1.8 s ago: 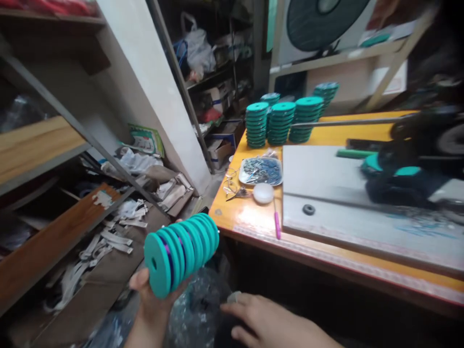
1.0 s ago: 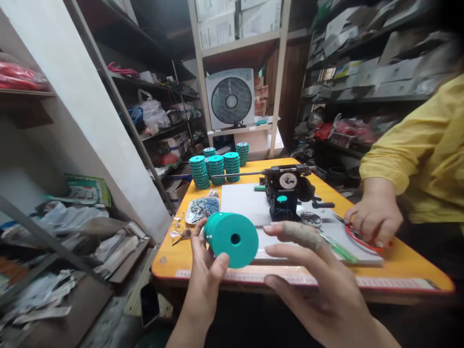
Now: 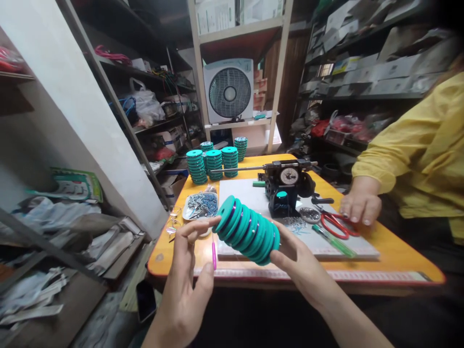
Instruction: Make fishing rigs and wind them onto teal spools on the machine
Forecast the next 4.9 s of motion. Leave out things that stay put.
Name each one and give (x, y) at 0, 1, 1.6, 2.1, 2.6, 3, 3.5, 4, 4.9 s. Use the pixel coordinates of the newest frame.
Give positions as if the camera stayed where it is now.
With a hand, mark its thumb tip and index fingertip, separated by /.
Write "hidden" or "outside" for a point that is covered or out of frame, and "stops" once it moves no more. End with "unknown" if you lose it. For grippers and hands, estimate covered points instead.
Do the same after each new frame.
teal spool: (267, 243) (256, 241) (251, 245) (242, 236) (244, 210) (241, 209) (247, 212) (216, 184) (200, 167)
teal spool: (258, 238) (247, 240) (241, 246) (237, 246) (213, 240) (205, 243) (208, 249) (174, 250) (167, 239)
teal spool: (250, 233) (237, 239) (232, 245) (232, 254) (213, 253) (208, 258) (208, 263) (175, 263) (168, 251)
teal spool: (242, 227) (229, 239) (223, 245) (228, 261) (213, 263) (209, 268) (209, 273) (176, 272) (168, 259)
pair of teal spools: (230, 218) (214, 238) (209, 245) (222, 272) (213, 277) (210, 282) (209, 288) (176, 286) (169, 271)
left hand: (210, 253)/(209, 227) (227, 238)/(217, 215) (234, 259)/(212, 217) (209, 261)/(220, 238) (188, 258)/(200, 243) (180, 254)/(212, 232) (178, 265)/(199, 240) (146, 268)/(164, 248) (142, 258)/(154, 239)
right hand: (269, 249)/(259, 219) (256, 248)/(245, 214) (249, 251)/(240, 222) (230, 247)/(225, 208) (257, 216)/(244, 191) (259, 223)/(254, 202) (258, 233)/(247, 195) (223, 201)/(211, 171) (199, 181)/(189, 160)

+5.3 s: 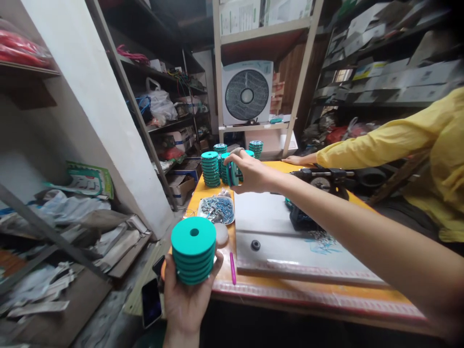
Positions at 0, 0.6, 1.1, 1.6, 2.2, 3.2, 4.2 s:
teal spool: (233, 172) (288, 175) (291, 175) stops
teal spool: (194, 236) (214, 230) (221, 230) (252, 237) (262, 239) (266, 171) (230, 234)
teal spool: (194, 248) (213, 243) (218, 243) (245, 248) (254, 253) (206, 251) (222, 252)
teal spool: (195, 258) (213, 252) (218, 251) (241, 255) (250, 263) (204, 265) (218, 262)
pair of teal spools: (196, 273) (214, 266) (218, 265) (236, 266) (245, 278) (206, 282) (218, 277)
left hand: (166, 254)/(183, 231) (187, 244)/(205, 228) (192, 243)/(211, 230) (224, 251)/(227, 235) (235, 262)/(242, 243) (175, 270)/(189, 244) (196, 256)/(206, 231)
right hand: (232, 189)/(224, 166) (290, 188)/(283, 163) (295, 189)/(286, 163) (291, 245)/(256, 196) (280, 268)/(233, 229) (272, 154)/(248, 157) (249, 260)/(226, 220)

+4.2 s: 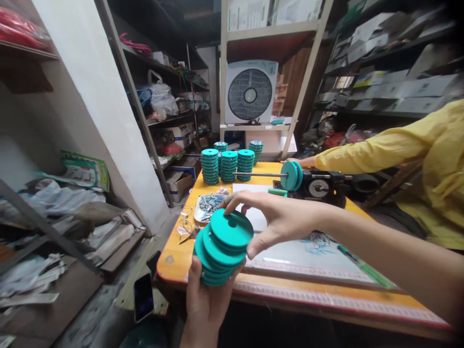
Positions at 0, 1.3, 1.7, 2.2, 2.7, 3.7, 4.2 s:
teal spool: (231, 230) (249, 173) (282, 177) (285, 176) stops
teal spool: (221, 248) (221, 246) (229, 243) (233, 243) (238, 241) (234, 173) hidden
teal spool: (216, 258) (210, 254) (218, 251) (220, 251) (226, 247) (201, 245) (206, 241)
pair of teal spools: (215, 274) (208, 272) (217, 269) (218, 269) (220, 263) (200, 267) (206, 263)
left hand: (194, 251)/(205, 228) (186, 257)/(195, 235) (196, 252)/(203, 232) (199, 250)/(205, 234) (212, 247)/(217, 230) (181, 247)/(187, 237) (187, 243)/(194, 234)
right hand: (249, 257)/(226, 217) (253, 186)/(242, 166) (284, 187)/(276, 162) (279, 187)/(278, 166) (255, 267)/(238, 236) (234, 173)/(230, 179) unknown

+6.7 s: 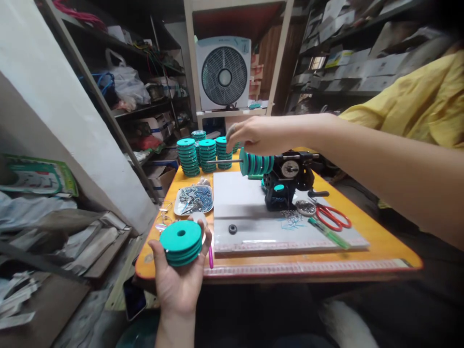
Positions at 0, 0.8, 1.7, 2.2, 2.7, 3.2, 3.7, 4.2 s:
pair of teal spools: (182, 243) (191, 239) (186, 237) (182, 234) (193, 213) (197, 162) (201, 162) (214, 160)
left hand: (151, 238)/(176, 217) (159, 232)/(188, 210) (153, 238)/(171, 212) (149, 232)/(182, 203) (190, 208)/(187, 185) (202, 160)/(196, 148) (202, 159)/(204, 147) (217, 156)/(217, 147)

